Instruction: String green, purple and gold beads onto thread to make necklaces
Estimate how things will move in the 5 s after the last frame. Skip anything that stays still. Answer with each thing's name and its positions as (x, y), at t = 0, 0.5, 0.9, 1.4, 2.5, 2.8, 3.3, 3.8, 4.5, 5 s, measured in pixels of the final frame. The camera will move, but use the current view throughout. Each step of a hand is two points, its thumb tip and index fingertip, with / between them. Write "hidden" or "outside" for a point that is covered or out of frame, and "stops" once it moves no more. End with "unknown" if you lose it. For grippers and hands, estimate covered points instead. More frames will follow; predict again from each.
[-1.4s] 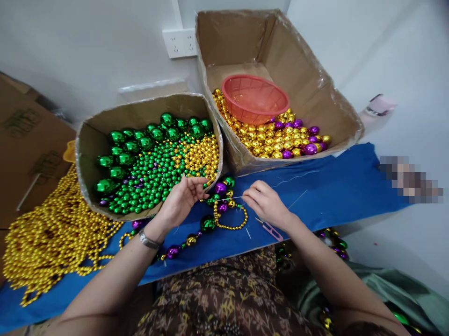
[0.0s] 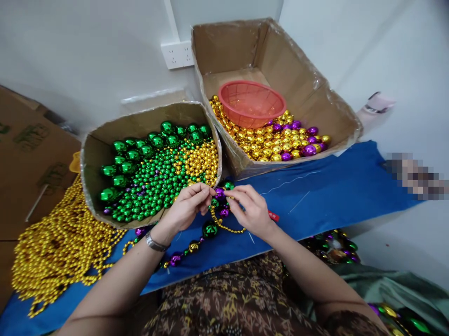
green, purple and gold bead necklace: (213, 222) (212, 223) (211, 228) (212, 227) (213, 221) (213, 222) (213, 221) (223, 219) (233, 233) (232, 228)
white thread: (281, 185) (279, 186) (278, 186) (280, 186) (282, 184) (281, 184) (280, 184) (284, 184) (282, 184) (267, 192)
left hand: (211, 189)/(214, 194) (210, 188)/(213, 193) (215, 193)/(216, 200) (209, 190)/(213, 194) (203, 191)/(201, 200) (201, 187)/(198, 198) (202, 197)/(202, 207) (227, 208)/(230, 200) (226, 218)/(228, 210) (227, 213)/(227, 202)
right hand: (230, 196)/(224, 188) (219, 202)/(216, 200) (212, 200)/(207, 193) (219, 195)/(215, 184) (245, 181)/(242, 186) (255, 178)/(255, 184) (241, 192)/(242, 195) (226, 194)/(224, 204) (259, 181)/(255, 187) (271, 233)/(269, 226)

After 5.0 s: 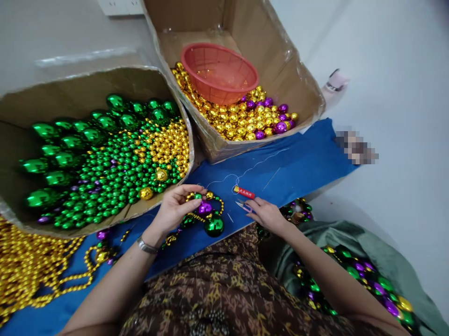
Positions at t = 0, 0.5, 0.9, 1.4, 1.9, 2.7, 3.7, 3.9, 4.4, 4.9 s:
green, purple and gold bead necklace: (208, 215) (209, 220) (210, 222) (208, 219) (206, 219) (209, 224) (208, 224) (210, 223) (207, 215) (206, 216)
pink thread snips: (246, 208) (221, 200) (216, 199) (225, 199) (242, 207) stops
red lighter: (245, 192) (245, 192) (245, 192) (245, 192) (242, 191) (221, 196) (214, 193) (222, 192) (224, 204) (219, 218)
left hand: (202, 201)/(202, 189) (204, 210)/(206, 189) (206, 211)/(208, 190) (201, 207)/(202, 186) (201, 206)/(203, 179) (207, 213)/(211, 183) (207, 214)/(210, 181) (210, 213)/(210, 180) (208, 199)/(212, 180) (212, 202)/(212, 186)
right hand: (247, 211)/(246, 205) (223, 201)/(215, 202) (212, 202)/(206, 204) (223, 203)/(218, 198) (242, 196)/(244, 186) (219, 199)/(218, 200) (210, 193)/(215, 201) (218, 192)/(219, 196) (220, 203)/(213, 195) (221, 205)/(209, 199)

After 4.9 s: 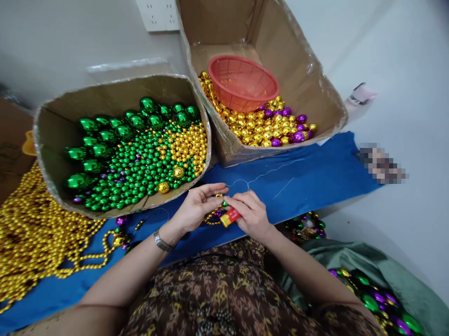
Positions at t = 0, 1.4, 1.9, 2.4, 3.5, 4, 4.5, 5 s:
green, purple and gold bead necklace: (217, 214) hidden outside hidden hidden hidden hidden hidden
red lighter: (231, 217) (252, 206) stops
white thread: (258, 176) (258, 176) (258, 176) (258, 176) (258, 176) (258, 176) (258, 176) (220, 215)

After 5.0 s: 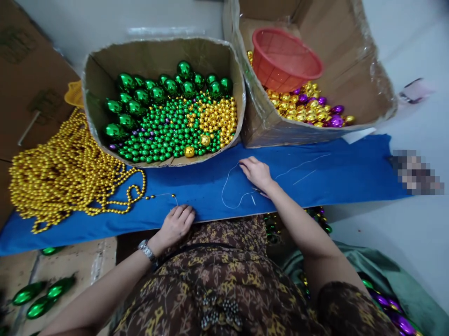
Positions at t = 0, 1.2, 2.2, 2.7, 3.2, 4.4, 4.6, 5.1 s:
long gold bead strand: (63, 177) (54, 176) (50, 178) (49, 180) (48, 178) (45, 179) (49, 180) (86, 175)
white thread: (235, 191) (234, 200) (258, 172) (264, 170) (264, 170) (264, 171) (271, 168) (274, 168)
left hand: (190, 217)/(195, 214) (218, 178)/(214, 185) (213, 184)/(215, 181) (213, 189)/(213, 194) (213, 185)/(214, 188) (206, 188)/(208, 190) (213, 195)/(216, 193) (173, 211)/(175, 210)
right hand: (241, 165)/(239, 162) (223, 180)/(215, 170) (219, 187)/(206, 175) (218, 181)/(213, 177) (215, 186)/(211, 183) (229, 176)/(223, 169) (221, 186)/(217, 183) (262, 193)/(263, 194)

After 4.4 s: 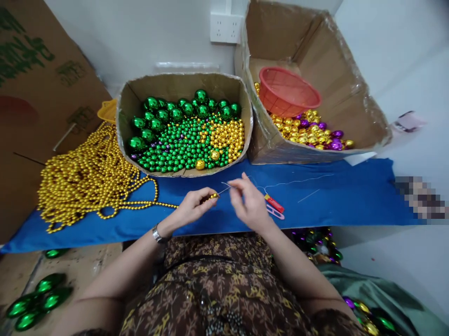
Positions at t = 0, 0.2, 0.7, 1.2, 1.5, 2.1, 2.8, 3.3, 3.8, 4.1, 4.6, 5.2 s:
pink thread snips: (275, 212) (275, 212) (275, 212) (275, 212) (275, 212) (275, 212) (275, 212) (275, 212) (283, 203) (262, 190) (254, 176) (275, 179)
long gold bead strand: (86, 179) (88, 181) (118, 178) (117, 178) (98, 180) (96, 181) (97, 178) (108, 179) (119, 175) (108, 177) (105, 174) (179, 197)
short gold bead strand: hidden hidden (235, 210) (230, 216) (223, 215) (216, 217) (239, 185) (286, 175) (317, 175) stops
white thread: (270, 186) (277, 184) (279, 184) (279, 184) (279, 184) (279, 184) (279, 184) (224, 179) (234, 182) (226, 183) (224, 188) (239, 182)
left hand: (216, 198)/(217, 200) (221, 205)/(223, 204) (182, 219)/(183, 218) (181, 222)/(180, 220) (178, 220)/(177, 220) (174, 221)/(176, 222) (197, 197)/(192, 203) (164, 185)/(158, 190) (172, 185)/(166, 188) (172, 186)/(165, 190) (164, 179)/(159, 180) (190, 193)/(183, 193)
right hand: (239, 188)/(233, 181) (229, 198)/(225, 194) (267, 208)/(268, 209) (261, 212)/(263, 213) (262, 213)/(264, 214) (262, 214)/(264, 215) (199, 206)/(196, 197) (298, 172)/(295, 167) (270, 207)/(268, 204) (252, 193)/(251, 187) (246, 181)/(247, 175) (268, 179)/(265, 178)

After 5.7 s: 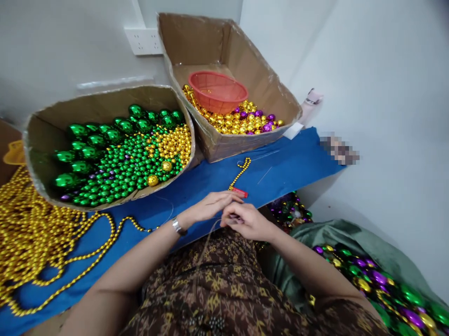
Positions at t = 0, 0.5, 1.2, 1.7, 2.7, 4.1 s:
pink thread snips: (235, 217) (329, 219) (299, 220) (289, 208) (232, 195) (232, 195)
white thread: (214, 229) (289, 216) (273, 209) (273, 206) (221, 178) (218, 188)
long needle: (265, 175) (265, 175) (265, 175) (265, 175) (269, 171) (227, 188)
left hand: (231, 197)/(238, 206) (277, 211)/(282, 209) (274, 205)/(269, 208) (274, 202)/(270, 206) (221, 180)/(222, 182) (220, 191)/(222, 190)
right hand: (227, 221)/(227, 223) (315, 221)/(310, 224) (293, 221)/(287, 217) (281, 210)/(281, 208) (261, 179)/(259, 180) (238, 196)/(230, 192)

